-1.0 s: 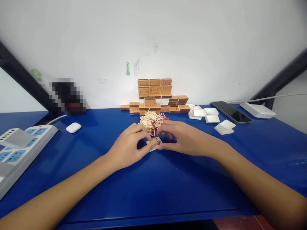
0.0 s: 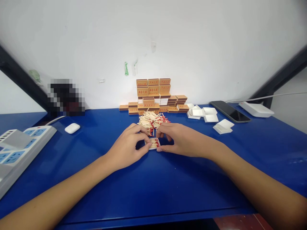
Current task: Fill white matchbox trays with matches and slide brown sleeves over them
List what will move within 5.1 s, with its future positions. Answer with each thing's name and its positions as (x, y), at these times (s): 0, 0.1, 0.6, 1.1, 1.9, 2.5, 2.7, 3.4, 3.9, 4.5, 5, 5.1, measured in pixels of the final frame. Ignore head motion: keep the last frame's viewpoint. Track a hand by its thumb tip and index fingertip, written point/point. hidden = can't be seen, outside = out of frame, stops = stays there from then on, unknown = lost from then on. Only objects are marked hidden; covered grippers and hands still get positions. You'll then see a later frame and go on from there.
red-tipped match: hidden hidden hidden hidden hidden hidden hidden hidden hidden (163, 131) (169, 126) (165, 130)
left hand: (151, 143)/(151, 146) (151, 144)/(149, 147) (151, 145)/(151, 147) (150, 145)/(151, 145) (150, 148)/(152, 144) (149, 146)/(153, 141) (154, 155)/(151, 141) (148, 152)/(145, 146) (150, 152)/(148, 144) (151, 152)/(149, 146) stops
right hand: (158, 149)/(162, 143) (158, 149)/(162, 143) (157, 152)/(160, 145) (156, 153)/(160, 145) (156, 152)/(154, 146) (158, 151)/(156, 145) (168, 136)/(169, 134) (160, 143)/(161, 145) (168, 126)/(169, 129) (168, 131)/(173, 134) (165, 131)/(173, 133) (161, 135)/(168, 139)

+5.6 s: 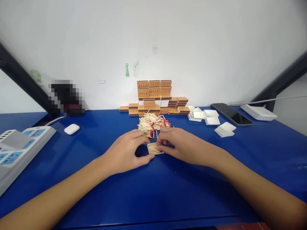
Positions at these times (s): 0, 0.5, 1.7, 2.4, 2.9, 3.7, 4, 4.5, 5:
red-tipped match: hidden hidden hidden hidden hidden (165, 138) (158, 143) hidden hidden
right hand: (160, 147)/(162, 151) (159, 150)/(161, 153) (165, 138)/(169, 140) (166, 140)/(170, 142) (156, 151)/(160, 153) (168, 138)/(173, 141) (162, 144)/(167, 146) (155, 150)/(156, 152) (167, 133)/(170, 137)

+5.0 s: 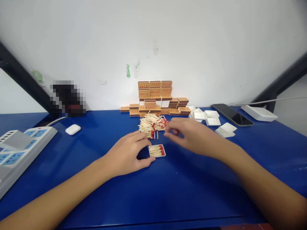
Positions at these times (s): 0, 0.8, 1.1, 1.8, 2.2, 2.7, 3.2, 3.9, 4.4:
right hand: (169, 133)/(171, 137) (178, 134)/(182, 136) (174, 137)/(180, 139) (160, 151)/(161, 153) (162, 148)/(164, 150) (164, 134)/(159, 135) (161, 137)/(164, 141) (168, 128)/(167, 130) (169, 131)/(169, 133)

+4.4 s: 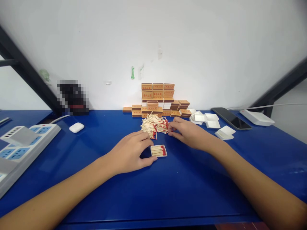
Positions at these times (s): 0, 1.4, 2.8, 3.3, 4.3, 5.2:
red-tipped match: hidden hidden (161, 135) (162, 133) (160, 144) hidden
right hand: (170, 133)/(171, 134) (160, 148)/(162, 152) (165, 135)/(168, 138) (166, 133)/(168, 135) (165, 142)/(168, 145) (164, 149)/(165, 151)

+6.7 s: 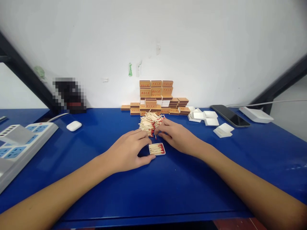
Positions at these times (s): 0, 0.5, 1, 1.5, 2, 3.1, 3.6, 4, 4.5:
brown matchbox sleeve: hidden hidden hidden (185, 110) (185, 110) (184, 109) (183, 108) (154, 134) (150, 130)
left hand: (154, 155)/(152, 148) (155, 155)/(151, 148) (155, 155)/(153, 148) (155, 155)/(152, 147) (155, 154)/(151, 147) (154, 154)/(150, 147) (156, 150)/(155, 131) (152, 142)/(151, 132) (148, 137)/(149, 127)
right hand: (162, 133)/(156, 136) (154, 135)/(164, 138) (163, 135)/(166, 139) (161, 149)/(163, 149) (162, 146)/(164, 148) (183, 111)/(187, 106) (179, 116)/(186, 110) (159, 147)/(160, 133) (171, 141)/(158, 132)

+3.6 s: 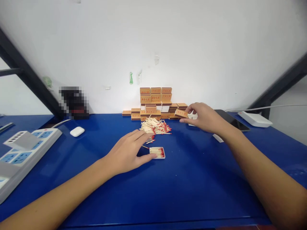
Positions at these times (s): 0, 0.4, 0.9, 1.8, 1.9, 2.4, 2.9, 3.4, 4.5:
white matchbox tray with matches: (157, 153) (157, 153) (157, 153) (165, 139) (164, 137) (163, 136) (161, 129) (160, 126) hidden
brown matchbox sleeve: (181, 114) (154, 140) (150, 136) (150, 134) (149, 134) (148, 135) (146, 131) (146, 128) (150, 126)
left hand: (156, 155)/(156, 137) (152, 148)/(152, 137) (148, 142)/(149, 133) (148, 142)/(150, 130) (147, 141)/(150, 129) (146, 141)/(149, 129) (147, 138)/(148, 126) (145, 131)/(147, 123) (148, 133)/(150, 122)
right hand: (179, 121)/(185, 116) (159, 152)/(160, 138) (170, 147)/(158, 138) (167, 145)/(167, 140) (168, 143)/(166, 136) (168, 141)/(165, 132) (165, 134)/(163, 125) (164, 129)/(164, 123) (153, 139)/(151, 117)

